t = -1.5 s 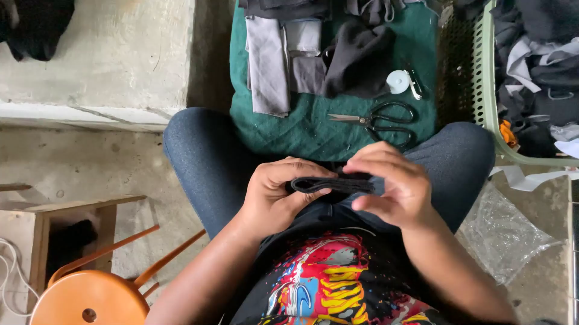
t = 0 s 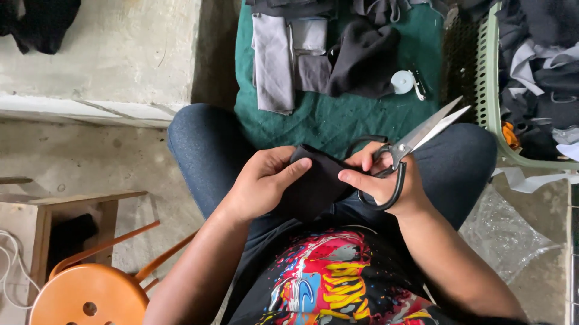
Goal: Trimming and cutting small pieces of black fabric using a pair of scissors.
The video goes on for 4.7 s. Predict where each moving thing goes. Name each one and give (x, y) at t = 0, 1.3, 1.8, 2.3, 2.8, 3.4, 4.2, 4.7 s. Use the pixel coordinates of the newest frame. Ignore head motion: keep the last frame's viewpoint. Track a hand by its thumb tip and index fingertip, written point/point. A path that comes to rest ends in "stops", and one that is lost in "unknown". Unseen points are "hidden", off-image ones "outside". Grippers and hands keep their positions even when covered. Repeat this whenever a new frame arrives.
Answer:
folded black fabric piece: (317, 182) (318, 154) (327, 167) (343, 177) (339, 177) (329, 168) (318, 180) (325, 174)
large black-handled scissors: (396, 152) (404, 134) (397, 157) (437, 187) (439, 197) (445, 207) (406, 156) (417, 152)
left hand: (311, 163)/(313, 177) (306, 160)/(305, 145) (326, 170)/(326, 134) (321, 174)/(324, 167) (327, 181)/(328, 171) (311, 180)/(325, 194) (297, 158)/(302, 162) (316, 165)/(316, 166)
right hand: (340, 176)/(366, 171) (347, 145)/(368, 149) (353, 165)/(361, 163) (353, 182)/(391, 180) (358, 186)/(392, 186) (366, 185)/(401, 193) (350, 172)/(375, 171) (357, 168)/(380, 167)

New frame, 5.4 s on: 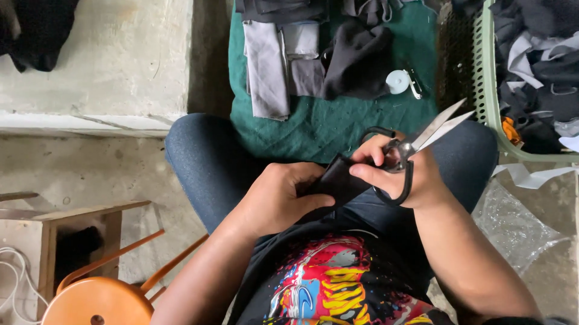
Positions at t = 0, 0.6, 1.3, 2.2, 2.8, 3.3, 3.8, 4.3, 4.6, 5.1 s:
folded black fabric piece: (335, 183) (329, 187) (332, 186) (327, 177) (265, 189) (282, 179) (293, 161) (288, 157) (287, 157) (310, 150)
large black-handled scissors: (405, 150) (404, 148) (393, 152) (415, 154) (347, 154) (339, 144) (362, 126) (356, 122) (357, 122) (363, 127)
left hand: (330, 199)/(328, 181) (313, 187)/(316, 176) (325, 178)/(327, 171) (306, 164)/(315, 170) (258, 173)/(267, 164) (273, 168)/(281, 132) (250, 139)/(256, 114) (261, 153)/(260, 144) (264, 170)/(271, 142) (304, 141)/(306, 133)
right hand: (352, 169)/(378, 167) (351, 169)/(374, 167) (346, 173)/(367, 168) (354, 167)/(373, 159) (322, 193)/(316, 160) (307, 171)/(312, 154) (323, 146)/(329, 141) (322, 145)/(328, 143) (317, 144)/(326, 143) (330, 143)/(342, 144)

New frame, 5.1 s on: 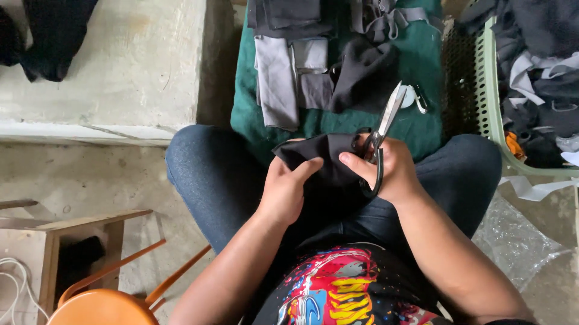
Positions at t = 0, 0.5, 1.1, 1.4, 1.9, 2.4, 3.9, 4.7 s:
folded black fabric piece: (324, 162) (328, 162) (326, 164) (328, 170) (324, 166) (316, 164) (304, 165) (299, 163)
large black-handled scissors: (376, 141) (379, 144) (382, 162) (387, 169) (403, 167) (385, 184) (367, 201) (365, 203)
left hand: (318, 154)/(320, 146) (327, 154)/(330, 153) (317, 152)/(319, 152) (329, 162)/(327, 157) (316, 153)/(316, 147) (304, 152)/(304, 145) (323, 177)/(296, 144) (318, 174)/(292, 145)
right hand: (343, 157)/(355, 157) (337, 157)/(346, 150) (341, 178)/(348, 172) (344, 183)/(352, 181) (348, 183)/(356, 175) (385, 213)/(358, 189) (361, 239)/(363, 221) (353, 235)/(360, 224)

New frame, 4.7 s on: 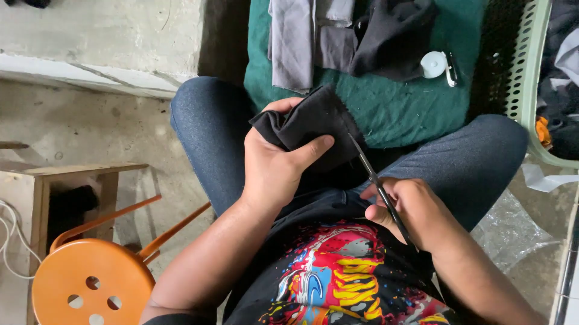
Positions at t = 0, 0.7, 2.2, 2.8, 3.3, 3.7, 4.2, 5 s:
right hand: (358, 210)/(365, 199) (357, 204)/(373, 208) (361, 225)/(375, 208) (370, 226)/(374, 206) (362, 217)/(373, 209) (360, 214)/(373, 209) (356, 208)/(375, 209) (358, 219)/(370, 205)

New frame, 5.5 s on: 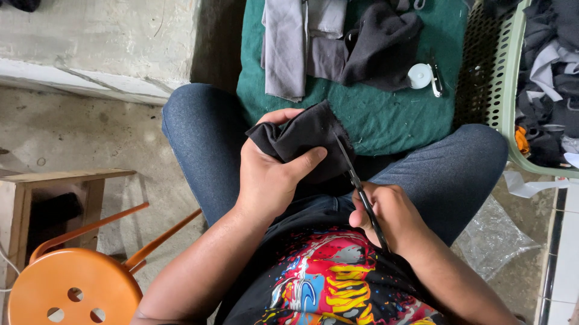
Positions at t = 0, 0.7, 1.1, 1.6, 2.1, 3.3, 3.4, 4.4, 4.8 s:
left hand: (324, 151)/(301, 114) (325, 147)/(299, 111) (327, 153)/(301, 114) (327, 152)/(299, 111) (321, 141)/(298, 112) (318, 149)/(294, 112) (318, 148)/(294, 111) (319, 148)/(294, 110) (323, 152)/(309, 128)
right hand: (346, 217)/(363, 212) (339, 207)/(360, 213) (341, 224)/(357, 212) (337, 218)/(354, 212) (336, 212)/(356, 210) (341, 213)/(353, 212) (342, 214)/(354, 212) (340, 216)/(351, 210) (340, 212)/(349, 207)

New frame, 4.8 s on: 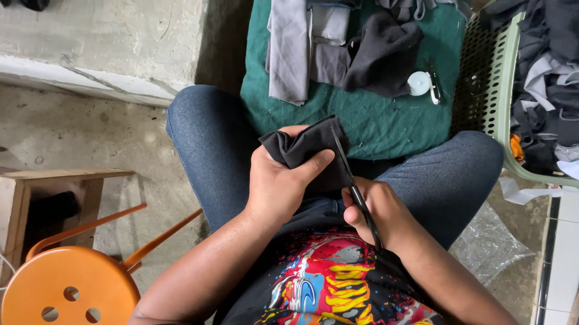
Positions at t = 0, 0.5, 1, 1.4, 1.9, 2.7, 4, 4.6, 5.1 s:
folded black fabric piece: (309, 149) (311, 150) (311, 151) (310, 151) (310, 152) (308, 153) (312, 159) (308, 163) (314, 167)
left hand: (326, 153)/(314, 130) (320, 141)/(317, 133) (320, 144)/(319, 135) (319, 141)/(319, 134) (317, 140)/(318, 136) (314, 143)/(314, 139) (319, 150)/(321, 145) (317, 144)/(318, 139) (325, 153)/(325, 150)
right hand: (342, 212)/(350, 209) (339, 217)/(347, 208) (338, 210)/(350, 211) (338, 208)/(352, 213) (336, 210)/(352, 210) (333, 203)/(349, 209) (331, 205)/(353, 208) (329, 210)/(350, 208) (332, 205)/(351, 207)

